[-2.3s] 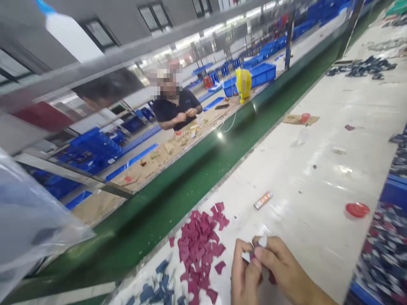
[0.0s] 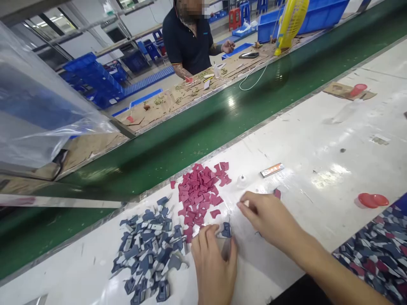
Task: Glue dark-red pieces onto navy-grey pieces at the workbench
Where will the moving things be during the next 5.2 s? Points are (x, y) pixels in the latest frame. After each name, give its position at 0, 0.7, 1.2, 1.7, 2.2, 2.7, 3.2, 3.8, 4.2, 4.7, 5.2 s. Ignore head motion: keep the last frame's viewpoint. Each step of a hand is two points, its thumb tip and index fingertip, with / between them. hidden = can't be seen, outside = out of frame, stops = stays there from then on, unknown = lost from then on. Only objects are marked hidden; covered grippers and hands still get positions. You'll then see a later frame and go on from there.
navy-grey plastic piece: (226, 230) (232, 234) (241, 218) (241, 209) (240, 210) (244, 209) (243, 209) (242, 207) (244, 211) stops
dark-red plastic piece: hidden (214, 201) (252, 207) (249, 215) (243, 216) (245, 213) (244, 214) (245, 212) (244, 214) (244, 213) (245, 210)
left hand: (226, 238)/(218, 229) (232, 243)/(231, 239) (244, 225)/(239, 220) (246, 220)/(249, 223) (242, 221)/(246, 229) (249, 219)/(242, 212) (247, 218)/(241, 212) (245, 217)/(245, 214) (244, 218)/(248, 224) (244, 218)/(247, 224) (245, 223)/(247, 218)
right hand: (240, 202)/(242, 210) (220, 205)/(221, 208) (245, 211)/(244, 208) (248, 215)/(243, 209) (240, 218)/(241, 215) (238, 209)/(247, 206) (240, 208)/(246, 209) (243, 208)/(253, 215) (241, 205)/(253, 216) (240, 204)/(254, 214) (243, 202)/(254, 215)

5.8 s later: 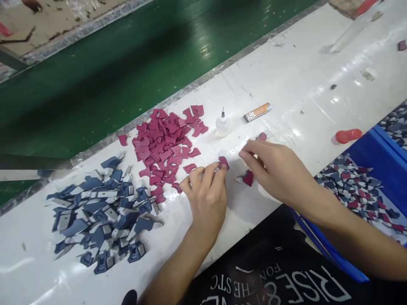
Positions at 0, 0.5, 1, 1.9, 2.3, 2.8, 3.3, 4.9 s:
red plastic cap: (348, 136) (348, 136) (348, 136) (348, 136) (348, 136) (329, 131) (313, 113) (313, 113)
navy-grey piece with dark-red cover: (247, 178) (252, 174) (252, 169) hidden hidden hidden hidden hidden
navy-grey plastic piece: (223, 164) (224, 164) (233, 166) hidden hidden hidden hidden hidden
dark-red plastic piece: (223, 162) (224, 163) (233, 164) hidden hidden hidden hidden hidden
left hand: (222, 173)/(225, 173) (227, 173)/(227, 171) (233, 175)/(237, 175) (229, 179)/(231, 163) (229, 179)/(231, 164) (223, 186)/(231, 172) (226, 195)/(233, 181) unknown
right hand: (241, 155)/(244, 165) (254, 179)/(248, 169) (258, 176)/(251, 182) (249, 153)/(251, 149) (342, 168)/(335, 166) (330, 138)/(334, 132) (284, 135)/(291, 120) (124, 202)/(126, 195)

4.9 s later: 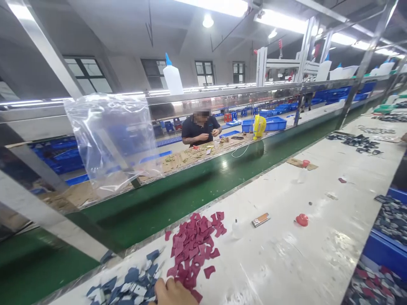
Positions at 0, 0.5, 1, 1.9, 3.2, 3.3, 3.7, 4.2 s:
small clear glue bottle: (236, 228) (236, 228) (236, 228) (241, 226) outside outside outside outside
navy-grey plastic piece: hidden hidden (258, 304) outside outside stops

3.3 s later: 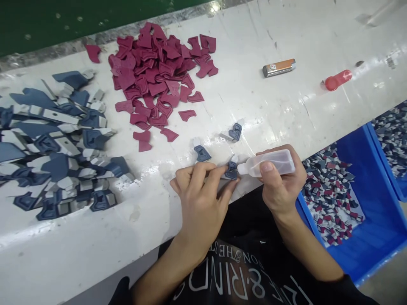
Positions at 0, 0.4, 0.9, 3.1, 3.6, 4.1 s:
small clear glue bottle: (268, 164) (275, 172) (278, 160) (298, 149) (256, 157) (248, 160)
navy-grey plastic piece: (231, 170) (231, 170) (230, 170) (231, 161) stops
navy-grey plastic piece: (202, 153) (202, 153) (202, 153) (207, 166) (211, 167) (211, 167)
left hand: (232, 178)/(228, 170) (232, 177)/(227, 170) (231, 177)/(227, 170) (209, 175)/(204, 167) (211, 175)/(208, 168) (211, 175)/(209, 168)
right hand: (260, 161)/(261, 163) (264, 168)/(267, 169) (269, 154)/(272, 162) (260, 152)/(250, 158) (237, 160)/(239, 159) (233, 165)/(238, 164)

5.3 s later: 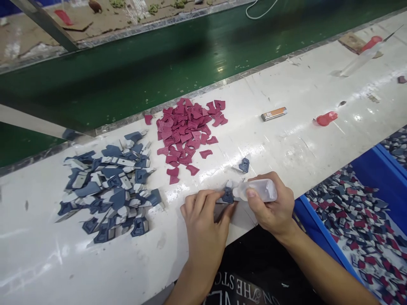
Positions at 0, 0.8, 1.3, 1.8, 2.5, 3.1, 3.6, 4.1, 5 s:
small clear glue bottle: (256, 191) (289, 159) (288, 152) (286, 148) (278, 148) (284, 152) (284, 143) (280, 144) (252, 118)
navy-grey plastic piece: (227, 195) (212, 178) hidden hidden hidden hidden hidden hidden hidden
left hand: (228, 202)/(225, 196) (215, 184)/(210, 180) unknown
right hand: (245, 189)/(250, 189) (282, 152)/(276, 165) (279, 146)/(268, 160) (276, 139)/(266, 151) (266, 146)/(270, 157) (271, 151)/(281, 162) (271, 142)/(280, 152) (266, 144)/(277, 154) (244, 125)/(244, 112)

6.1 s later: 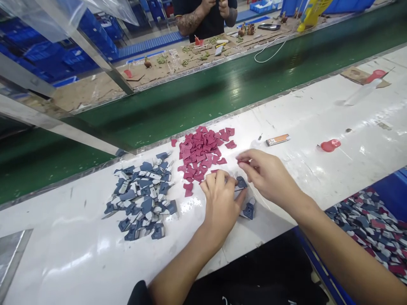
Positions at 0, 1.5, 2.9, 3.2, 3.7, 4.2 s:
left hand: (240, 190)/(236, 186) (220, 191)/(220, 183) (242, 186)/(243, 184) (238, 185)/(242, 192) (237, 186)/(243, 194) (236, 191)/(245, 185)
right hand: (239, 162)/(235, 164) (228, 161)/(224, 163) (243, 177)/(248, 179) (242, 174)/(247, 180) (241, 174)/(248, 179) (243, 178)/(249, 179)

